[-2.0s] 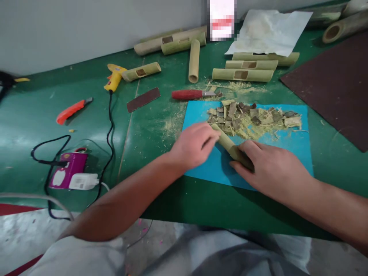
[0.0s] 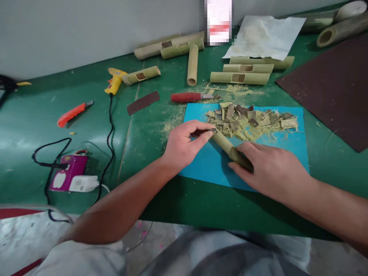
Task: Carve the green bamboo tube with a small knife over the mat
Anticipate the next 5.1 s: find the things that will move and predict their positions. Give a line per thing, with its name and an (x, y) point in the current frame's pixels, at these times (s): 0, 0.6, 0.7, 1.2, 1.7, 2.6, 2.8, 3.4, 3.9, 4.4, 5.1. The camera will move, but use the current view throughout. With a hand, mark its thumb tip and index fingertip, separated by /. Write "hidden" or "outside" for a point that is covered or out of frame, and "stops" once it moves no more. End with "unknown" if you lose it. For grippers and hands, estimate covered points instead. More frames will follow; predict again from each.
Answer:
small folded sandpaper piece: (201, 133) (206, 138) (210, 145) (225, 155) (226, 156) (227, 160) (228, 159) (200, 138) (201, 133) stops
left hand: (212, 132)/(214, 129) (216, 139)/(218, 135) (219, 144)/(225, 140) (227, 159)/(236, 154) (227, 157)/(230, 157) (231, 162)/(228, 156) (229, 162)/(229, 160) (210, 132)/(214, 131) (213, 129)/(216, 130) (215, 133)/(216, 137) (215, 133)/(217, 135)
right hand: (235, 163)/(245, 162) (233, 161)/(242, 156) (232, 160)/(236, 147) (234, 158)/(232, 156) (234, 159)/(231, 157) (238, 164)/(233, 164) (236, 162)/(235, 163) (241, 153)/(244, 158) (236, 155)/(242, 156) stops

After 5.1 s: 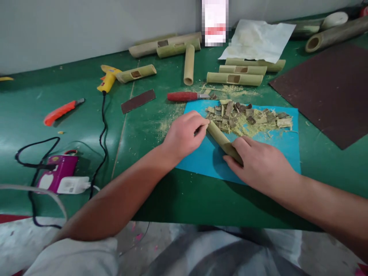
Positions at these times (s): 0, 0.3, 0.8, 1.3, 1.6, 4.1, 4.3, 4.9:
small folded sandpaper piece: (198, 131) (205, 143) (198, 135) (198, 135) (196, 132) hidden hidden (201, 135)
left hand: (211, 132)/(213, 135) (213, 134)/(214, 137) (205, 127)/(211, 127) stops

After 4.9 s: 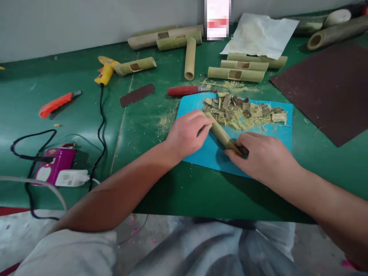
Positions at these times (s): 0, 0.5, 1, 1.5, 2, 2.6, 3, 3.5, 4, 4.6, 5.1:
small folded sandpaper piece: (201, 130) (199, 125) (198, 125) (197, 124) (197, 123) (199, 124) hidden hidden hidden hidden hidden
left hand: (213, 128)/(217, 127) (213, 129)/(216, 130) (215, 130)/(217, 130) (214, 130)/(216, 129) (207, 119)/(208, 121) (214, 128)/(215, 130) (218, 132)/(215, 136) (218, 134)/(217, 138) (219, 136)/(217, 141) (216, 130)/(215, 135) (219, 133)/(218, 136)

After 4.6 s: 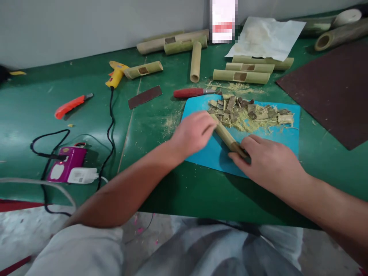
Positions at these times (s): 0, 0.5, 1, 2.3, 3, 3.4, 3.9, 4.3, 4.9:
left hand: (221, 132)/(219, 136) (223, 134)/(222, 138) (221, 134)/(219, 138) (222, 136)/(221, 139) (226, 141)/(223, 146) (222, 134)/(221, 137) (219, 130)/(218, 134) (220, 132)/(220, 134) (221, 132)/(220, 137)

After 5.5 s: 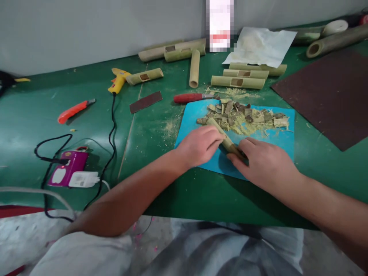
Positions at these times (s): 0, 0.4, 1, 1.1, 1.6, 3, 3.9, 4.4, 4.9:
small folded sandpaper piece: (213, 144) (207, 135) hidden hidden hidden hidden hidden (206, 128) (211, 140)
left hand: (217, 131)/(218, 133) (216, 129)/(216, 132) (222, 143)/(222, 145) (220, 138)/(220, 141) (229, 150)/(228, 152) (221, 141)/(219, 147) (222, 139)/(223, 141) (218, 131)/(218, 135) (216, 129)/(218, 131)

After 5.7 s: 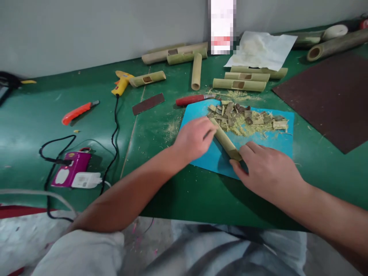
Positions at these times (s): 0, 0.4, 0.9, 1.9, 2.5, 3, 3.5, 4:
left hand: (220, 137)/(219, 141) (224, 143)/(221, 148) (222, 140)/(221, 144) (220, 138)/(221, 141) (218, 136)/(221, 136) (219, 136)/(218, 139) (218, 135)/(217, 138) (221, 139)/(220, 143)

